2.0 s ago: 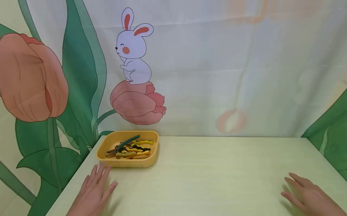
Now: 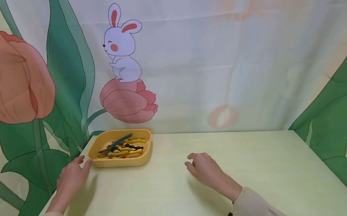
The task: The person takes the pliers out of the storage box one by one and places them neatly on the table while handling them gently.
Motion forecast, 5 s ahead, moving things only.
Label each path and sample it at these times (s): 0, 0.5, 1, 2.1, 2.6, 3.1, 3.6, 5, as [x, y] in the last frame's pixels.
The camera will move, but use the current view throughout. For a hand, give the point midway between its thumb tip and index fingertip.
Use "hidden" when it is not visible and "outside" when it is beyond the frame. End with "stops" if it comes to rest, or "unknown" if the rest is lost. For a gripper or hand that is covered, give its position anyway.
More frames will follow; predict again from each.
yellow plastic storage box: [120, 148] [120, 148] [120, 148] [123, 152] [128, 154] [134, 156] [140, 161] [159, 166]
pliers with one green and one yellow handle: [112, 149] [112, 149] [112, 149] [115, 153] [119, 157] [125, 160] [131, 163] [149, 168]
left hand: [94, 151] [93, 148] [96, 148] [101, 154] [106, 158] [111, 160] [118, 165] [131, 167]
right hand: [182, 155] [164, 151] [145, 151] [148, 150] [153, 152] [161, 152] [167, 157] [187, 162]

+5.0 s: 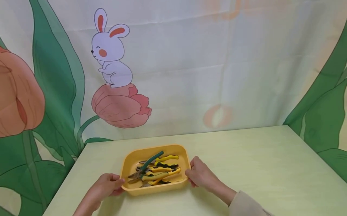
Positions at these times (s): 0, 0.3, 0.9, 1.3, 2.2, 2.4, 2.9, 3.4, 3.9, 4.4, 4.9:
yellow plastic storage box: [156, 170] [160, 172] [166, 176] [171, 179] [181, 186] [183, 188] [188, 191] [192, 193] [197, 194] stops
pliers with one green and one yellow handle: [145, 172] [149, 174] [155, 178] [159, 182] [168, 190] [169, 191] [173, 194] [178, 198] [181, 201] stops
left hand: [127, 173] [130, 175] [135, 177] [140, 177] [146, 184] [148, 185] [152, 188] [156, 188] [158, 192] stops
right hand: [183, 164] [187, 165] [193, 169] [200, 172] [208, 179] [210, 182] [215, 186] [221, 190] [225, 192] [224, 192] [216, 186]

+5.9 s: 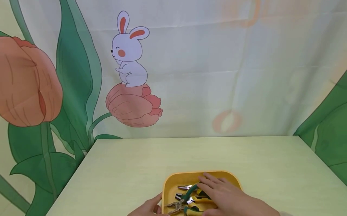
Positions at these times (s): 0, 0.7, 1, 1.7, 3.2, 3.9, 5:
pliers with one green and one yellow handle: [190, 203] [190, 203] [190, 203] [190, 204] [192, 203] [196, 200] [210, 173]
right hand: [191, 187] [185, 190] [185, 191] [187, 193] [188, 193] [190, 189] [202, 167]

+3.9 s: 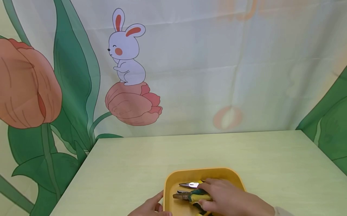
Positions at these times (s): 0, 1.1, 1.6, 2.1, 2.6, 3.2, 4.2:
pliers with one green and one yellow handle: [197, 197] [211, 171] [223, 149] [245, 129] [263, 120] [275, 116] [285, 119]
right hand: [191, 186] [203, 164] [214, 145] [234, 128] [251, 121] [262, 117] [271, 120]

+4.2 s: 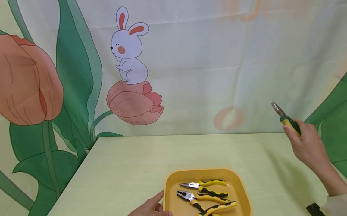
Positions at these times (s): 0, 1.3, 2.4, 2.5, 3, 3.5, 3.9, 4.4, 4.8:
pliers with one green and one yellow handle: [287, 121] [283, 135] [285, 143] [285, 144] [286, 147] stops
right hand: [273, 121] [268, 135] [271, 146] stops

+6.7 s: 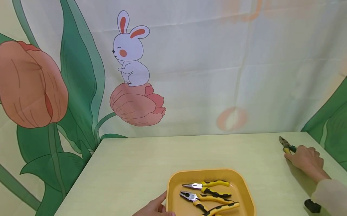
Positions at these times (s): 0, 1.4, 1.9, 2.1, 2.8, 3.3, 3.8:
right hand: [275, 151] [269, 144] [248, 145] [239, 149] [212, 174] [207, 182] [205, 188]

